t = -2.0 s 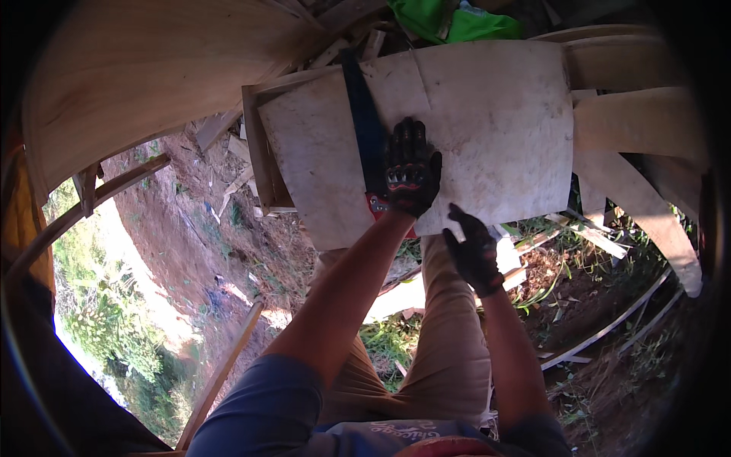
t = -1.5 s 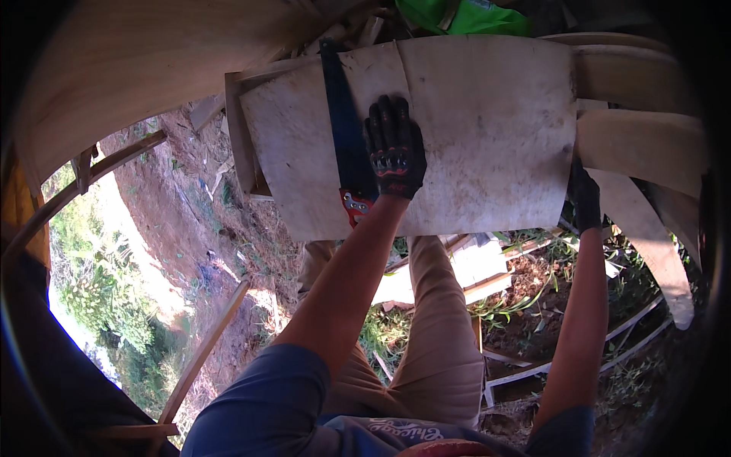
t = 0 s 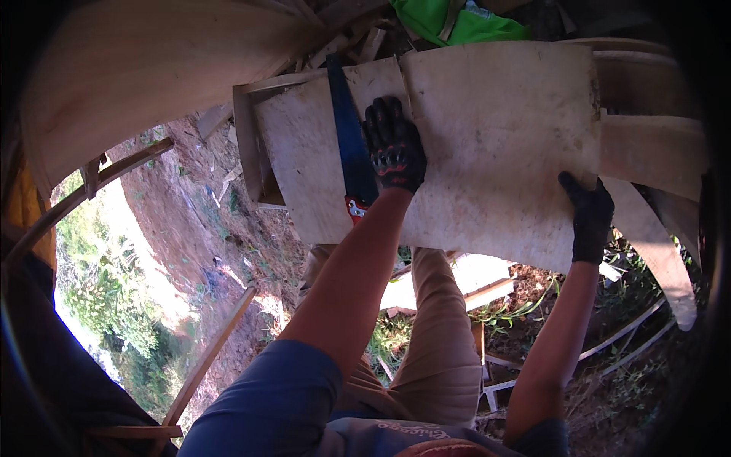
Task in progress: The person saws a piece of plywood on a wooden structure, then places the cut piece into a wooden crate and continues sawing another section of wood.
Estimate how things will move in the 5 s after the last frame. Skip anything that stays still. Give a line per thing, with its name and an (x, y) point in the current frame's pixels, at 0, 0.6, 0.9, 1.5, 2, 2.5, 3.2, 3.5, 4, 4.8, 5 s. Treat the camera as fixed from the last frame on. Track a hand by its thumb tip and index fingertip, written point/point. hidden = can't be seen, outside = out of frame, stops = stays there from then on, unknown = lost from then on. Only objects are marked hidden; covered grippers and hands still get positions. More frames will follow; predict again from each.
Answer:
hand saw with red handle: (352, 142) (352, 142) (352, 142) (352, 142) (352, 142) (352, 142) (352, 142) (352, 142) (352, 142) (355, 169) (352, 178)
pale plywood sheet with saw cut: (428, 151) (432, 151) (435, 150) (436, 153) (437, 154) (437, 162) (416, 160) (424, 162) (416, 159) (409, 162) (395, 166)
left hand: (409, 125)/(393, 99) (405, 119)/(392, 100) (406, 118)/(393, 101) (405, 118)/(393, 101) (405, 116)/(393, 102) (409, 118)/(397, 105) (406, 118)/(391, 99) (409, 119)/(397, 95) (372, 182)/(328, 154) (373, 214)/(360, 202) (375, 221)/(361, 207)
right hand: (565, 176)/(581, 174) (563, 179)/(581, 178) (562, 183)/(582, 186) (556, 196)/(577, 206) (544, 202)/(564, 212) (524, 231)/(530, 233) (434, 281)/(455, 264) (513, 249)/(520, 242) (555, 208)/(575, 203) (353, 270)/(358, 242) (354, 271)/(364, 248)

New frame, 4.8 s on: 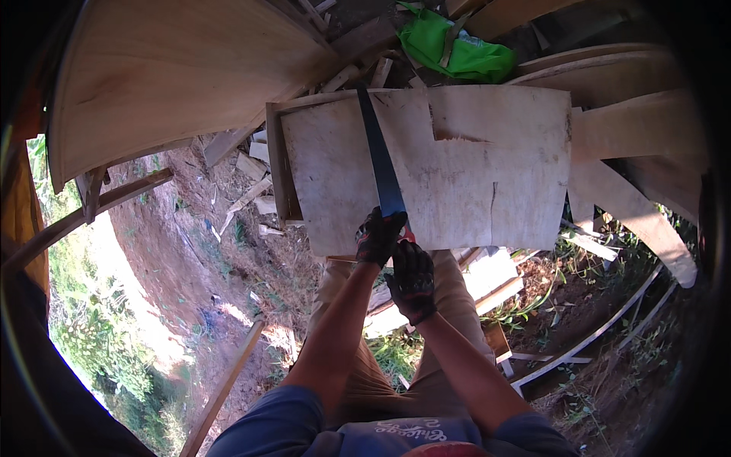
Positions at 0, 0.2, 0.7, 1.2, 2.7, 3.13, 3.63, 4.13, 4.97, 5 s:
hand saw with red handle: (386, 181) (394, 182) (459, 187) (476, 208) (485, 180) (475, 168) (444, 155) (438, 158) (447, 179) (447, 179)
pale plywood sheet with saw cut: (432, 171) (425, 172) (426, 166) (426, 166) (428, 167) (430, 162) (422, 163) (426, 163) (421, 182) (421, 182)
left hand: (404, 221)/(389, 213) (415, 221)/(396, 213) (416, 186)/(396, 147) (422, 187)/(421, 123) (420, 190)/(418, 125) (424, 185)/(424, 123) (416, 168)/(420, 126) (416, 166)/(416, 129) (301, 278)/(287, 258) (301, 280)/(288, 264)
right hand: (391, 274)/(396, 245) (399, 270)/(409, 245) (470, 255)/(482, 232) (486, 270)/(490, 254) (497, 219)/(497, 204) (483, 206)/(483, 191) (446, 170)/(447, 157) (433, 173)/(439, 156) (517, 366)/(513, 368) (519, 364)/(515, 366)

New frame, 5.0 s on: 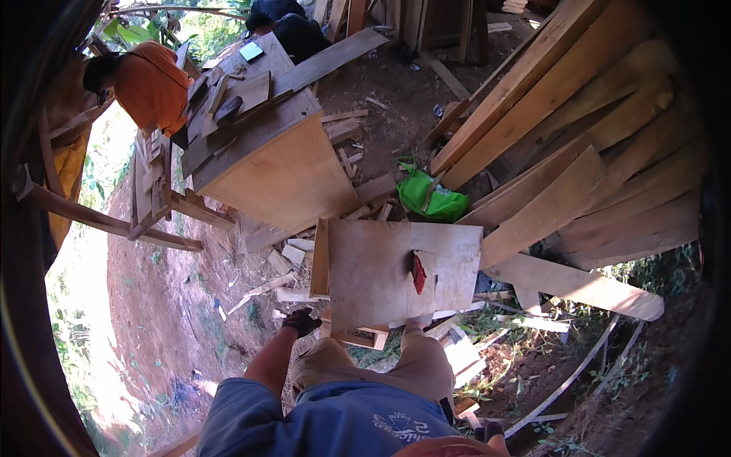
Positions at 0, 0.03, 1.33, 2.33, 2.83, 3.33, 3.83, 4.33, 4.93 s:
hand saw with red handle: (417, 270) (417, 270) (415, 264) (415, 232) (417, 234) (419, 237) (419, 237) (418, 242) (423, 231)
pale plywood sheet with saw cut: (402, 272) (402, 272) (398, 268) (406, 250) stops
left hand: (322, 322)/(311, 313) (322, 324)/(311, 318) (349, 315)/(344, 319) (396, 281)/(385, 253) (412, 246)/(405, 229) (411, 245)/(404, 229) stops
right hand: (482, 408)/(480, 412) (484, 405)/(481, 410) (418, 274)/(423, 282) (417, 242)/(422, 249) (414, 245)/(421, 238) (417, 254)/(422, 246) (414, 259)/(419, 249) (409, 265)/(417, 253) (414, 241)/(412, 235)

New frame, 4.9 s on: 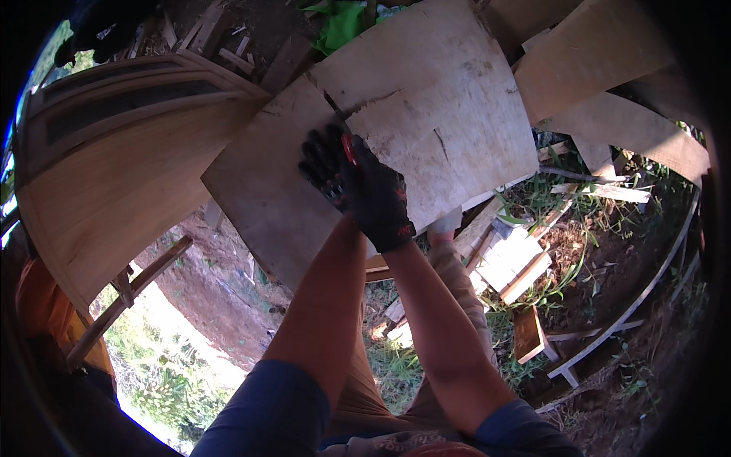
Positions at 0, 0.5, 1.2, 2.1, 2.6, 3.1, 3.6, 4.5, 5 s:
hand saw with red handle: (345, 135) (349, 147) (338, 126) (355, 150) (356, 168) (368, 158) (366, 173) (376, 185) (365, 171)
right hand: (343, 160)/(340, 139) (346, 179)/(358, 150) (361, 204)/(365, 177) (362, 200)/(369, 166) (378, 213)/(386, 179) (385, 185)/(392, 161) (375, 206)/(383, 182) (387, 213)/(394, 188) (378, 199)/(383, 179)

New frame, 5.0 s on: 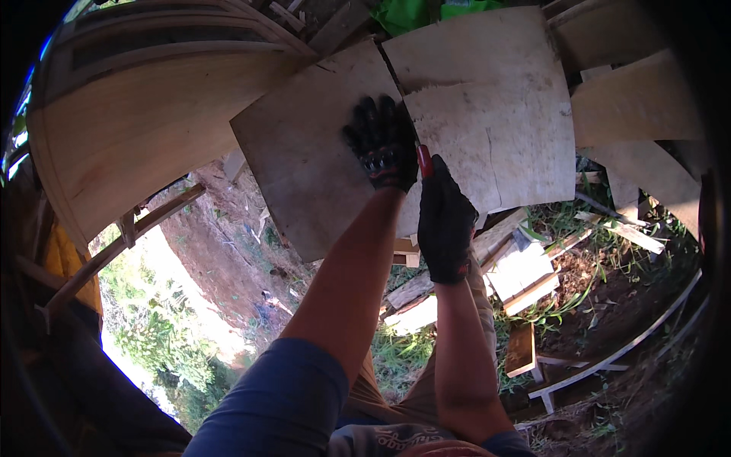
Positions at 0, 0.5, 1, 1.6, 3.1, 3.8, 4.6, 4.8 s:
hand saw with red handle: (421, 151) (420, 141) (407, 153) (410, 161) (473, 209) (449, 129) (443, 146) (446, 143)
pale plywood sheet with saw cut: (411, 126) (411, 128) (414, 132) (415, 140) (416, 140) (414, 141) (415, 148) (419, 145)
left hand: (405, 125)/(389, 98) (410, 128)/(397, 100) (408, 125)/(391, 98) (398, 136)/(385, 103) (402, 130)/(388, 101) (414, 170)/(400, 145) (415, 161)/(397, 138) (414, 162)/(398, 138)
right hand: (428, 183)/(437, 164) (428, 173)/(440, 150) (401, 193)/(415, 167) (405, 209)/(421, 183) (469, 300)/(485, 280) (451, 187)/(462, 167) (445, 190)/(460, 175) (447, 191)/(462, 176)

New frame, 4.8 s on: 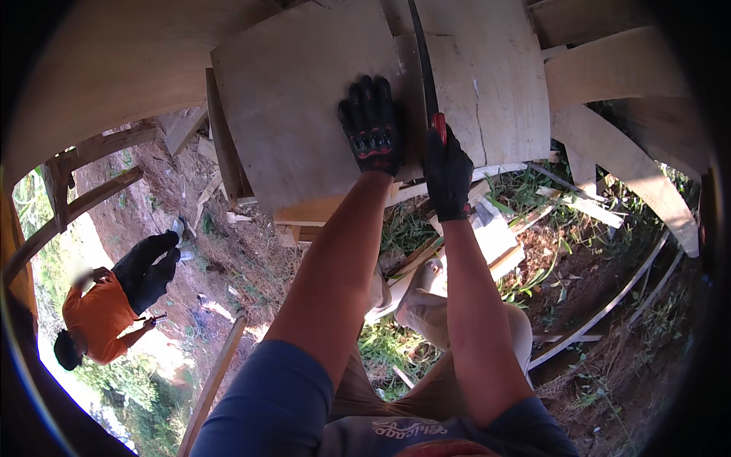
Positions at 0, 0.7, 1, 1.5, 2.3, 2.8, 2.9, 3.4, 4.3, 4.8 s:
hand saw with red handle: (429, 87) (425, 111) (431, 145) (428, 180) (432, 189) (429, 210) (431, 200) (431, 213) (434, 217) (435, 226)
left hand: (393, 108)/(380, 79) (393, 93)/(373, 70) stops
right hand: (431, 131)/(441, 124) (416, 159)/(439, 130) (431, 192)/(444, 166) (428, 219)/(441, 197) (434, 251)/(450, 228) (431, 258)/(444, 236) (432, 251)/(445, 229) (435, 262)/(446, 238) (438, 258)/(449, 236) (443, 262)/(455, 241)

